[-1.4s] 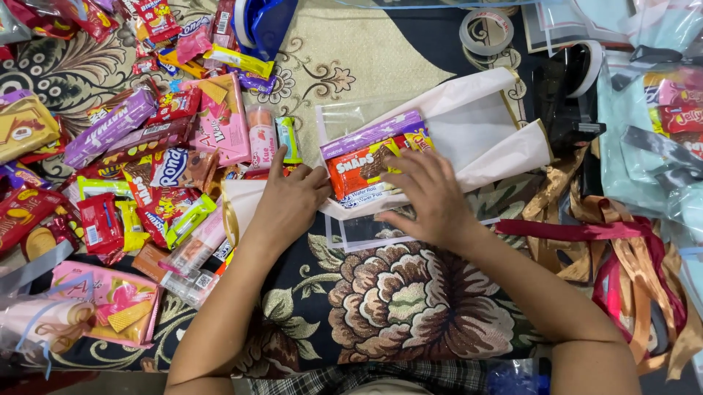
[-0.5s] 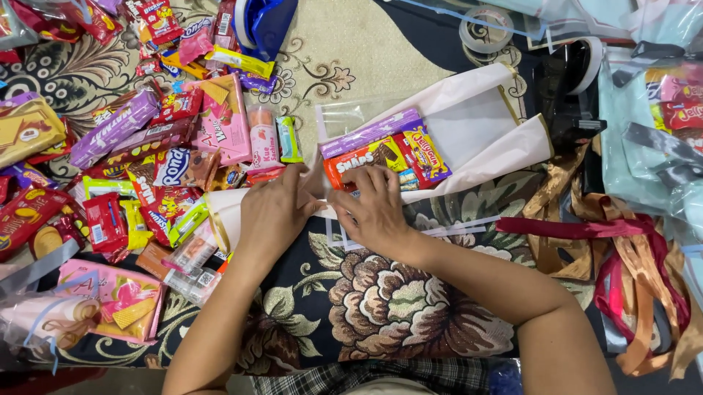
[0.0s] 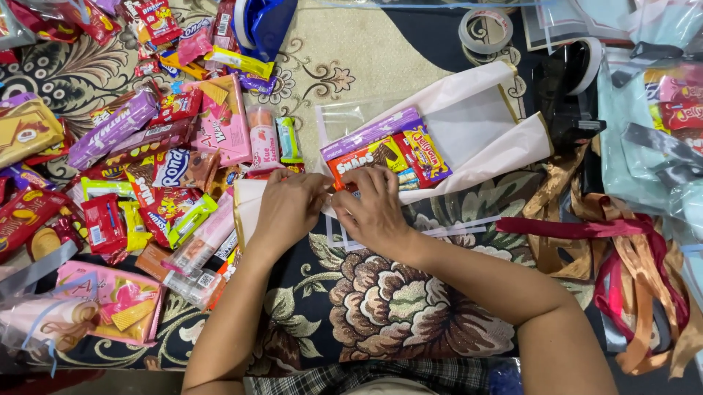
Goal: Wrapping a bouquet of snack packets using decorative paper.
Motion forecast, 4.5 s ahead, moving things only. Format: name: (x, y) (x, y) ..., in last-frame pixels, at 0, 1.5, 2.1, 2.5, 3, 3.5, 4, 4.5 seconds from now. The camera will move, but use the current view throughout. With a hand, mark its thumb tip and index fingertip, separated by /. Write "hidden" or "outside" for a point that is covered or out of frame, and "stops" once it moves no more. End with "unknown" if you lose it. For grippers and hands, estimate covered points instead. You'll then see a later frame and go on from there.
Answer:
left hand: (324, 200)/(328, 188) (330, 191)/(321, 184) (334, 200)/(324, 184) (297, 221)/(272, 189) (262, 229)/(251, 218) (340, 208)/(338, 188) (334, 190)/(335, 183) (338, 187)/(340, 183)
right hand: (342, 202)/(338, 203) (343, 204)/(340, 176) (341, 195)/(340, 184) (344, 189)/(342, 181) (346, 189)/(343, 183) (347, 193)/(344, 183) (349, 181)/(343, 173) (363, 175)/(353, 156)

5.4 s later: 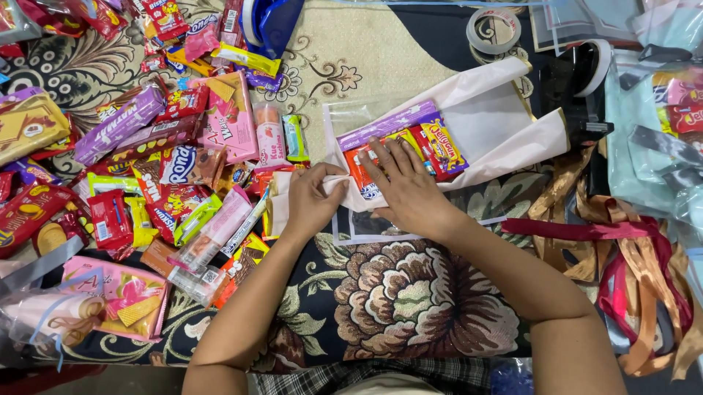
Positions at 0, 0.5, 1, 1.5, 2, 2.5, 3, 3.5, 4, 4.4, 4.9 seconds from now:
right hand: (376, 213)/(359, 155) (376, 208)/(357, 156) (373, 207)/(355, 155) (372, 211)/(354, 155) (363, 213)/(358, 186) (366, 206)/(361, 201) (367, 206)/(362, 201) (357, 209)/(361, 197) (364, 213)/(364, 202) (389, 202)/(389, 192) (398, 207)/(383, 194)

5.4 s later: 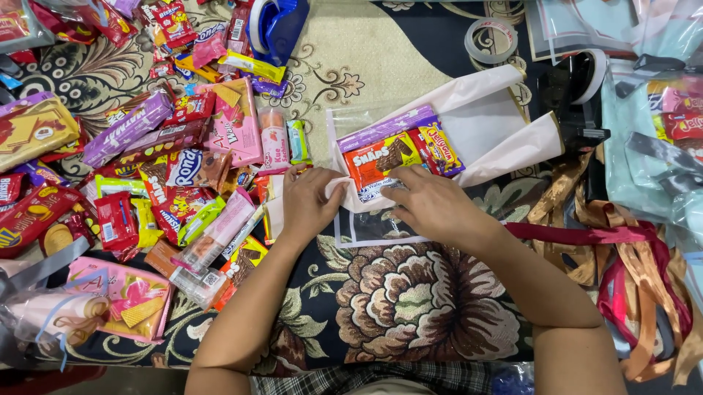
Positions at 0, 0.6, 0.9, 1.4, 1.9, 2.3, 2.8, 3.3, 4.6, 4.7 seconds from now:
strip of clear tape: hidden hidden (611, 99) (599, 105) (593, 139) (589, 144) (589, 143) (582, 157) (336, 137) (337, 137)
right hand: (395, 212)/(385, 195) (569, 93)/(569, 86) (629, 93)/(642, 130) (605, 96)/(600, 113) (596, 145)/(587, 157) (592, 144)/(588, 156) (591, 143)/(589, 158) (586, 153)/(588, 170) (347, 159)/(347, 142) (348, 160)/(347, 140)

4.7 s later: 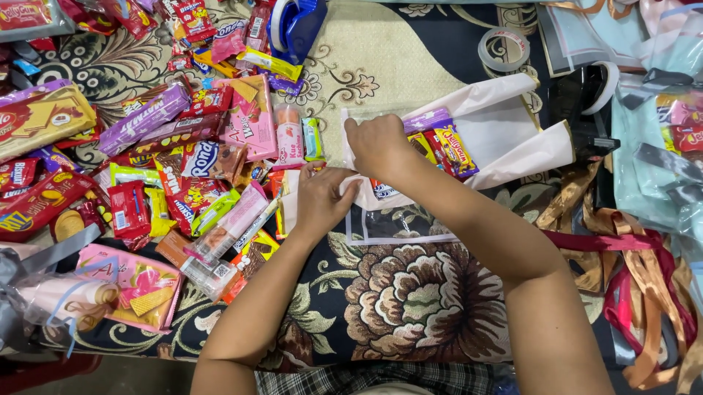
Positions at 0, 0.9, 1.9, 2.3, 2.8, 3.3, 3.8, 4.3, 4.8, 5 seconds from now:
strip of clear tape: (350, 136) (362, 151) (369, 162) hidden hidden hidden hidden hidden hidden hidden
strip of clear tape: hidden hidden hidden hidden hidden (605, 121) (604, 126) (607, 141) (595, 158) (575, 162)
right hand: (360, 159)/(360, 139) (367, 162)/(365, 139) (399, 170)/(379, 165) (419, 187)/(411, 180) (616, 119)/(614, 118) (606, 127)/(610, 131) (606, 126)/(602, 137) (613, 143)/(604, 152) (595, 160)/(592, 174) (581, 161)/(578, 168)

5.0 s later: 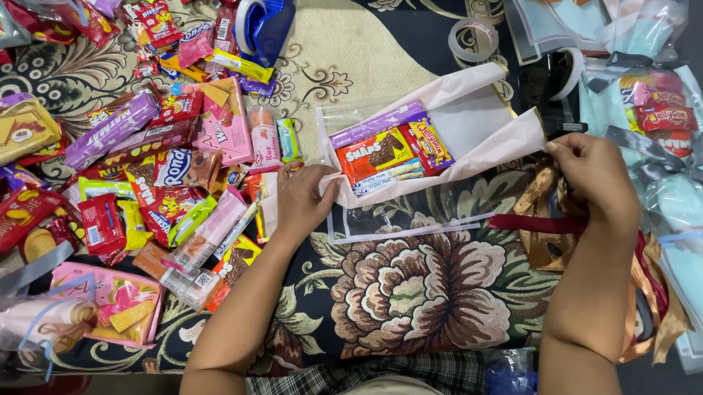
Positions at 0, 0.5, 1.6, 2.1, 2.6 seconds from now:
strip of clear tape: (547, 147) (363, 167) (352, 158) (362, 164) hidden
right hand: (552, 145)/(550, 153) (375, 177)/(368, 161) (349, 179)/(361, 152) (371, 167)/(382, 156) (406, 165)/(415, 153)

